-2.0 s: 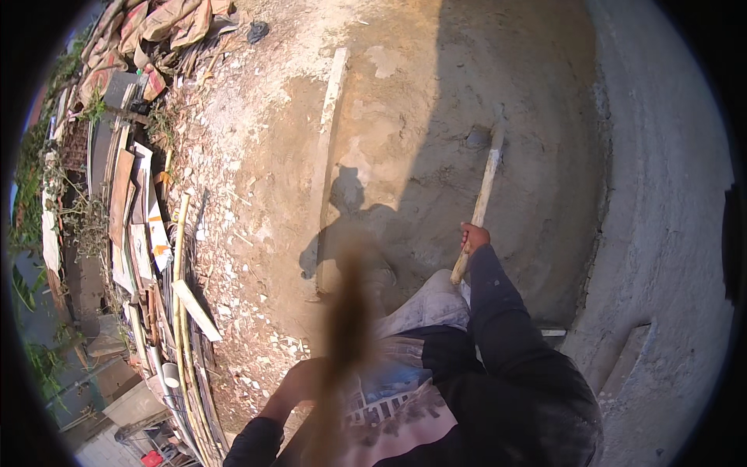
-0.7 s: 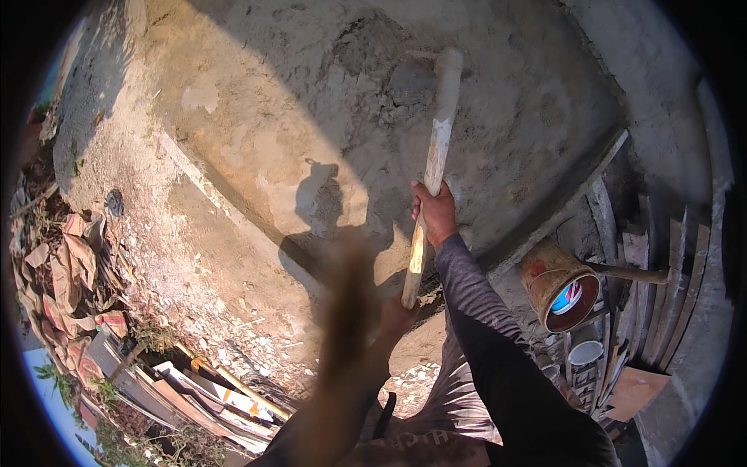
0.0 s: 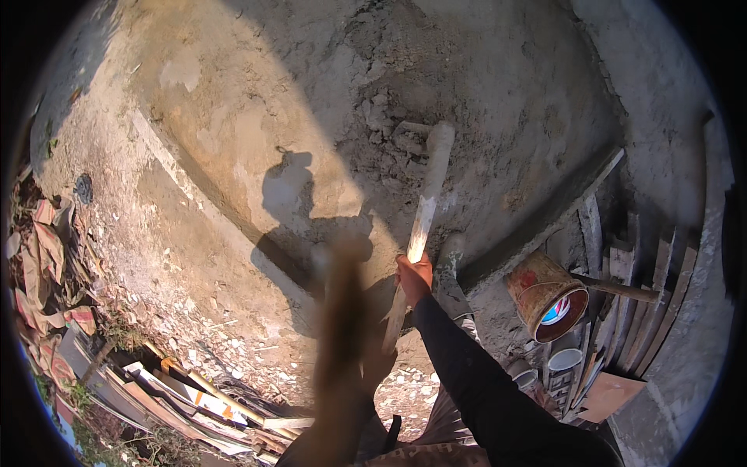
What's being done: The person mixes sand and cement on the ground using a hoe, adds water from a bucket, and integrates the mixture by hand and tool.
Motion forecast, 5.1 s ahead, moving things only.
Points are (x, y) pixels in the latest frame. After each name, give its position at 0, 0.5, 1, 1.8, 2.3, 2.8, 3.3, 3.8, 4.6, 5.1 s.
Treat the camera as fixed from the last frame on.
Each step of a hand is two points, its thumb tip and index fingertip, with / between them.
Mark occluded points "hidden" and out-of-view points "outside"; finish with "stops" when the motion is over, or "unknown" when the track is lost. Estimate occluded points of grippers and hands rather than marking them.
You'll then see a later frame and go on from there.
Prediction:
wooden-handled hoe: (425, 214) (385, 181) (416, 164) (393, 240) (420, 232) (355, 177) (437, 162) (435, 163) (405, 177) (405, 179)
small blue and white paint bucket: (556, 311) (556, 311) (556, 311) (556, 311) (556, 311) (556, 311) (533, 296) (530, 294) (554, 341) (457, 288)
left hand: (396, 343)/(387, 337) (380, 320)/(369, 318) (403, 318)/(392, 311) (407, 380)/(398, 379) (422, 361)/(415, 357) (366, 353)/(356, 354) (397, 237)/(373, 261) (396, 244)/(374, 257) (390, 234)/(351, 242) (400, 217)/(364, 223)
right hand: (399, 256)/(403, 255) (367, 209)/(372, 210) (395, 202)/(403, 200) (381, 275)/(393, 270) (408, 255)/(421, 254) (530, 288)/(544, 284) (522, 305)/(533, 303) (520, 297)/(529, 298) (546, 374)/(547, 369) (454, 307)/(452, 306)

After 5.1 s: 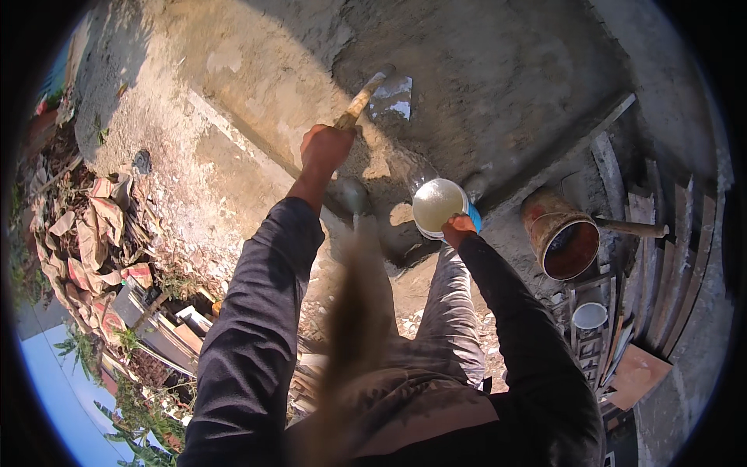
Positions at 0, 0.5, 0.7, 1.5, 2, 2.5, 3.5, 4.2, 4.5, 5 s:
wooden-handled hoe: (357, 106) (340, 101) (338, 103) (348, 111) (352, 159) (353, 162) (368, 171) (404, 168) (391, 186) (436, 172)
small blue and white paint bucket: (445, 209) (465, 201) (457, 182) (469, 184) (449, 169) (476, 195) (526, 119) stops
left hand: (354, 128)/(336, 138) (332, 126)/(316, 137) (333, 129)/(314, 142) (337, 146)/(321, 157) (356, 252)/(344, 256) (354, 253)/(346, 257) (404, 269)/(399, 277) (401, 287)/(395, 287) (385, 295)/(374, 289) (381, 231)/(372, 221)
right hand: (441, 225)/(441, 226) (459, 218)/(461, 220) (452, 196)/(455, 197) (464, 198)/(468, 198) (439, 178)/(442, 179) (472, 224)/(473, 222) (508, 129)/(528, 132) (386, 184)/(390, 186) (382, 189)/(384, 192) (444, 150)/(442, 156)

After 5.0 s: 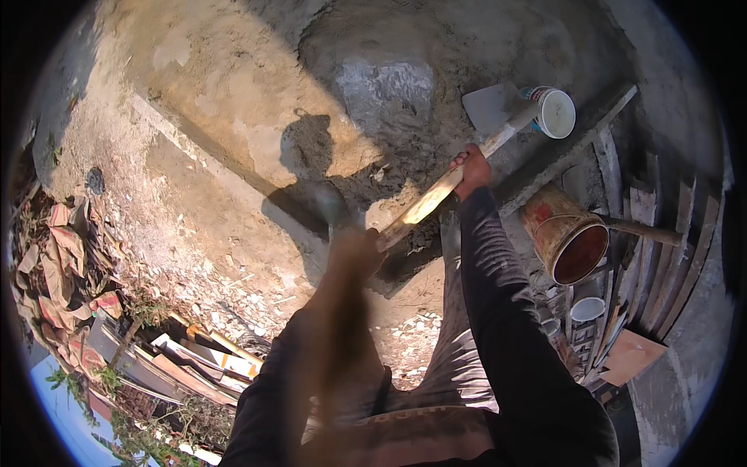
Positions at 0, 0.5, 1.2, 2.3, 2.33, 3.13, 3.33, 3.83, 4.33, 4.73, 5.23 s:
wooden-handled hoe: (453, 177) (299, 142) (356, 106) (377, 208) (386, 213) (418, 144) (406, 163) (373, 129) (341, 213) (334, 126) (378, 126)
left hand: (385, 256)/(373, 243) (359, 307)/(348, 303) (403, 258)/(397, 263) (323, 378)/(314, 375) (319, 379)/(311, 372) (299, 128)/(298, 124) (250, 154)/(259, 147) (283, 135)/(293, 124) (245, 237)/(253, 224) (225, 105)/(234, 94) (202, 219)/(188, 195)
right hand: (459, 148)/(458, 155) (299, 166)/(307, 166) (355, 122)/(369, 118) (350, 239)/(354, 240) (356, 242)/(359, 243) (397, 144)/(396, 149) (381, 164)/(381, 168) (397, 131)/(395, 133) (363, 194)/(361, 196) (339, 126)/(339, 129) (428, 138)/(420, 156)

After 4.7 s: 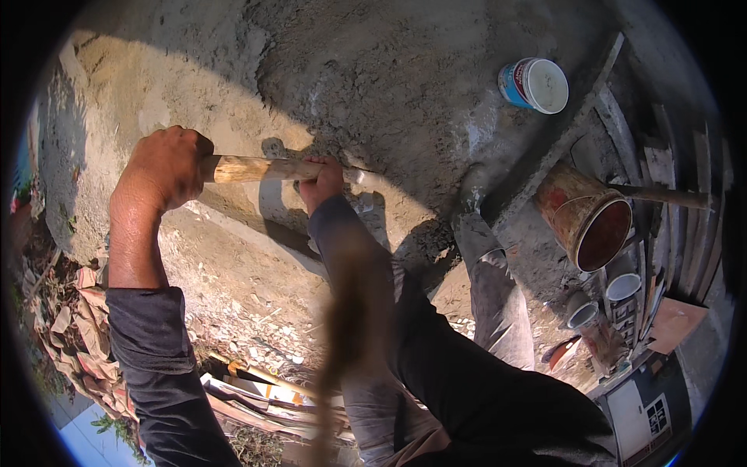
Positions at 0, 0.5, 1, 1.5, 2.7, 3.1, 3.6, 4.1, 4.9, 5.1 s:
wooden-handled hoe: (289, 170) (320, 167) (315, 129) (286, 277) (269, 395) (328, 307) (360, 259) (342, 267) (327, 128) (380, 171)
small blue and white paint bucket: (533, 85) (533, 85) (529, 85) (496, 218) (523, 391) (554, 386) (611, 237) (584, 236) stops
left hand: (176, 183)/(183, 168) (176, 300)/(163, 278) (250, 296)/(226, 295) (347, 372)/(326, 366) (379, 162)/(419, 149) (303, 72)/(370, 69) (380, 293)/(363, 288) (395, 332)/(392, 336) (401, 256)/(396, 259) (420, 309)/(414, 307)
right hand: (313, 157)/(314, 160) (403, 152)/(401, 172) (521, 103)/(522, 101) (489, 225)/(482, 193) (467, 433)/(475, 374) (222, 346)/(454, 178) (651, 235)/(639, 240) (460, 243)/(471, 237) (335, 124)/(354, 112) (377, 184)/(388, 179)

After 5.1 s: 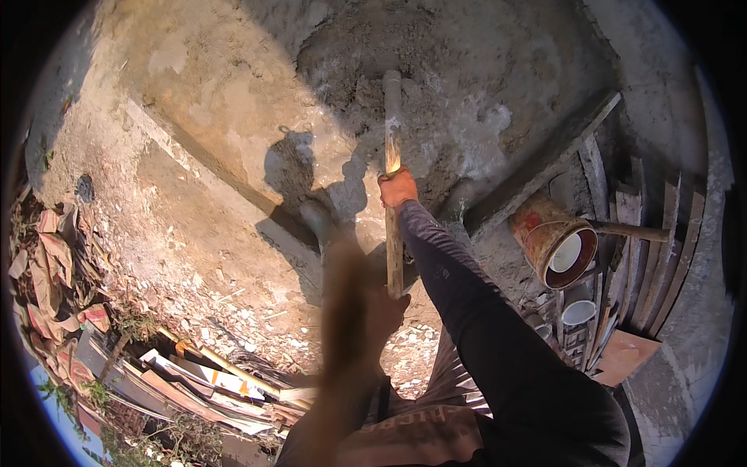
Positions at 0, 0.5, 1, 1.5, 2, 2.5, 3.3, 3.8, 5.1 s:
wooden-handled hoe: (393, 166) (473, 101) (468, 196) (426, 205) (307, 180) (388, 216) (377, 257) (282, 230) (396, 288)
left hand: (409, 297)/(401, 296) (431, 241)/(418, 232) (443, 335)/(431, 325) (424, 287)/(414, 287) (354, 323)/(341, 317) (446, 319)/(436, 318) (378, 361)/(372, 352) (345, 335)/(341, 332) (361, 378)/(355, 368)
right hand: (388, 176)/(397, 175) (452, 108)/(457, 110) (459, 208)/(465, 211) (419, 179)/(427, 179) (288, 212)/(297, 207) (381, 235)/(387, 227) (367, 267)/(378, 262) (282, 253)/(292, 241) (383, 290)/(389, 288)

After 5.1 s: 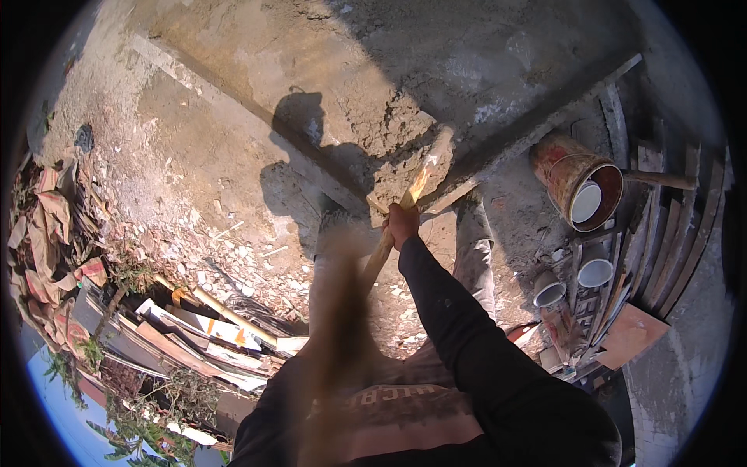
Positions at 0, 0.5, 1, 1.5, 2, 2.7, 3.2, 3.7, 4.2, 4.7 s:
wooden-handled hoe: (406, 204) (510, 143) (394, 235) (400, 230) (373, 238) (394, 197) (409, 66) (394, 81) (369, 23) (373, 104)
left hand: (363, 306)/(356, 294) (459, 231)/(455, 218) (370, 322)/(359, 311) (300, 317)/(296, 307) (306, 346)/(297, 337) (426, 294)/(418, 297) (404, 210)/(392, 209) (420, 203)/(414, 205) (369, 158)/(358, 156) (407, 236)/(397, 226)
right hand: (392, 202)/(399, 202) (495, 137)/(494, 144) (381, 226)/(382, 232) (367, 236)/(367, 241) (332, 265)/(338, 267) (382, 192)/(397, 186) (560, 151)/(571, 148) (400, 106)/(415, 99) (344, 34)/(352, 38) (357, 121)/(366, 113)

